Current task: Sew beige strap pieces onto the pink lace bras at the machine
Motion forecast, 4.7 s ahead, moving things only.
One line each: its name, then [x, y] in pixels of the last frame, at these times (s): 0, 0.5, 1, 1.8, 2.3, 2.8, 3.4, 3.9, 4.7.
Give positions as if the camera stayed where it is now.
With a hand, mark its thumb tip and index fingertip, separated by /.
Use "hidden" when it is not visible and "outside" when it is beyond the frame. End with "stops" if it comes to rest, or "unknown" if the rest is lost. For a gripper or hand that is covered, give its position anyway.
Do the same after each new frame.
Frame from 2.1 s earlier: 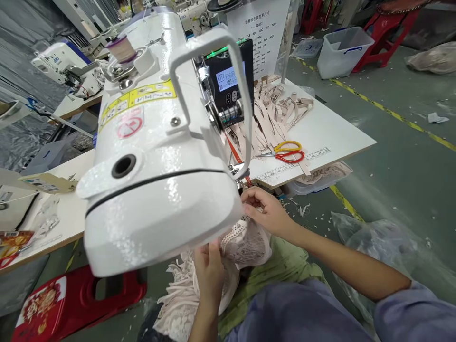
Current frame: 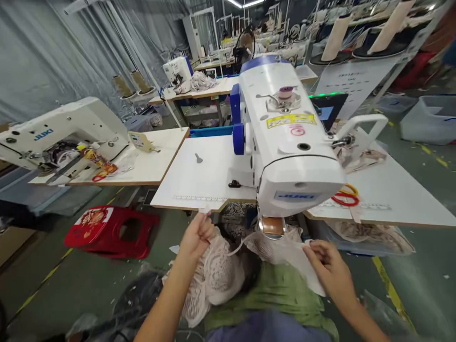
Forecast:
pink lace bra: [274, 251] [282, 267] [277, 248] [274, 249] [266, 244] [268, 249] [268, 249] [265, 245] [273, 246]
left hand: [199, 203]/[203, 215] [273, 258]/[269, 265] [286, 266]/[289, 263] [282, 261]/[276, 278] [277, 249]/[276, 251] [278, 262]/[279, 266] [280, 261]/[279, 260] [275, 254]/[275, 260] [283, 258]/[279, 269]
right hand: [307, 250]/[309, 246] [273, 250]/[270, 248] [284, 242]/[282, 244] [286, 265]/[284, 264] [281, 252]/[275, 253] [284, 265]/[283, 265] [281, 263]/[282, 267] [290, 257]/[284, 257] [284, 261]/[283, 263]

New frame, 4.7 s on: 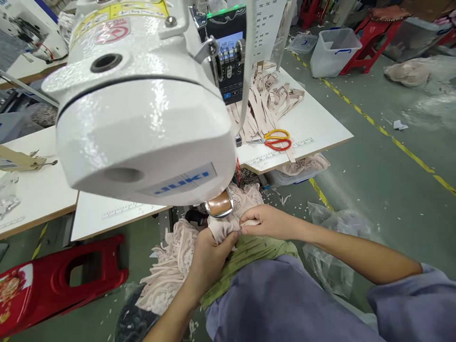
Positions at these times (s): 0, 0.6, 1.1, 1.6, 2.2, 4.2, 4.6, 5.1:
pink lace bra: [228, 222] [224, 223] [196, 219] [199, 222] [199, 223] [240, 205] [236, 208] [209, 216]
left hand: [238, 230]/[238, 241] [232, 230]/[231, 229] [222, 266]/[201, 218] [218, 225]/[223, 209] [226, 226]/[223, 206] [227, 219]/[221, 194] [227, 221]/[218, 196] [230, 225]/[200, 205]
right hand: [241, 231]/[242, 232] [241, 227]/[242, 230] [230, 211]/[237, 211] [227, 203]/[227, 204] [229, 198]/[225, 202] [216, 177]/[210, 173] [224, 173]/[223, 167] [232, 191]/[233, 192]

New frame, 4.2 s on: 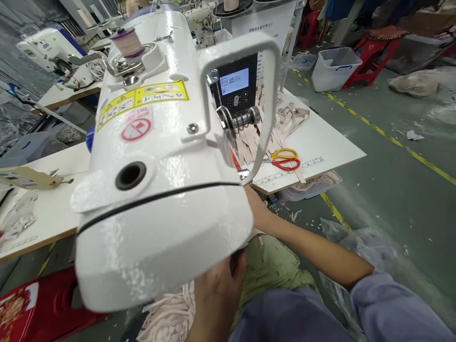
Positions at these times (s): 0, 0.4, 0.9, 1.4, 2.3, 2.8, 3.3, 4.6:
pink lace bra: [251, 235] [247, 239] [218, 249] [260, 238] [241, 250] [248, 255] [237, 252] [228, 257]
red and yellow scissors: [281, 160] [281, 160] [281, 160] [281, 160] [281, 160] [276, 164] hidden [248, 283]
left hand: [237, 251]/[230, 224] [237, 252]/[227, 225] [240, 257]/[209, 238] [262, 304]/[264, 278] [235, 256]/[239, 272] [232, 256]/[230, 277] [226, 252]/[233, 265] [224, 256]/[230, 268]
right hand: [224, 201]/[219, 197] [233, 200]/[232, 193] [242, 222]/[242, 219] [259, 286]/[261, 292] [240, 260]/[236, 258] [281, 164]/[273, 159] unknown

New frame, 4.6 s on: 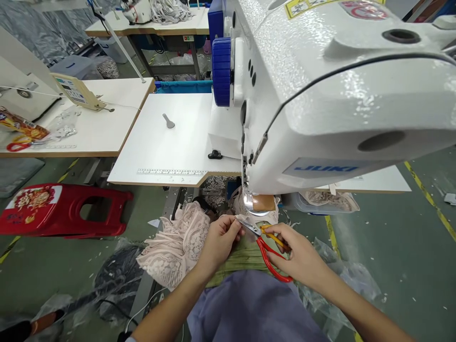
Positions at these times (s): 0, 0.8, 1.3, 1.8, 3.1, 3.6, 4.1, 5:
pink lace bra: [246, 222] [256, 225] [279, 223] [260, 235] [237, 218] [236, 215] [235, 212] [252, 212]
red and yellow scissors: [266, 245] hidden hidden [337, 162] stops
left hand: [244, 219]/[243, 231] [247, 219]/[247, 234] [258, 235]/[257, 224] [280, 301]/[255, 222] [256, 230]/[254, 197] [250, 230]/[248, 201] [252, 229]/[249, 199] [267, 247]/[252, 210]

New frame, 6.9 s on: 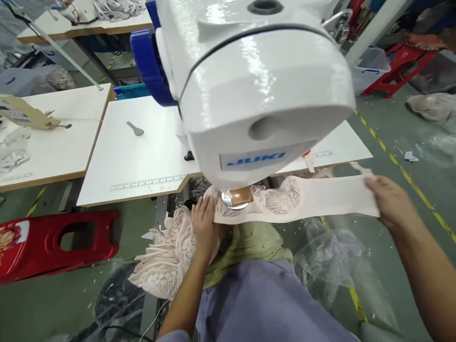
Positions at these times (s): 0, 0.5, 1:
pink lace bra: [281, 200] [190, 247] hidden
left hand: [213, 215]/[217, 201] [150, 279]/[154, 290] [204, 260]/[209, 254]

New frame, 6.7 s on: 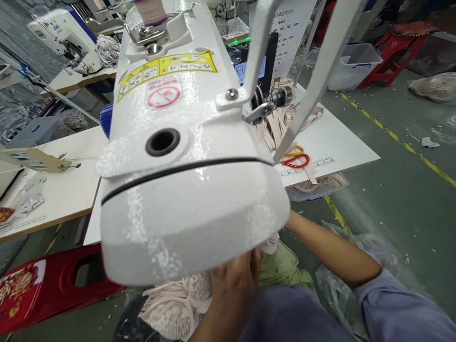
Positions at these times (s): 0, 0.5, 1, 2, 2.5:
pink lace bra: [267, 245] [245, 241] [242, 250] [258, 256] hidden
left hand: [253, 244]/[249, 222] [220, 245]/[213, 229] [215, 230]/[217, 245] [243, 243]/[236, 271] unknown

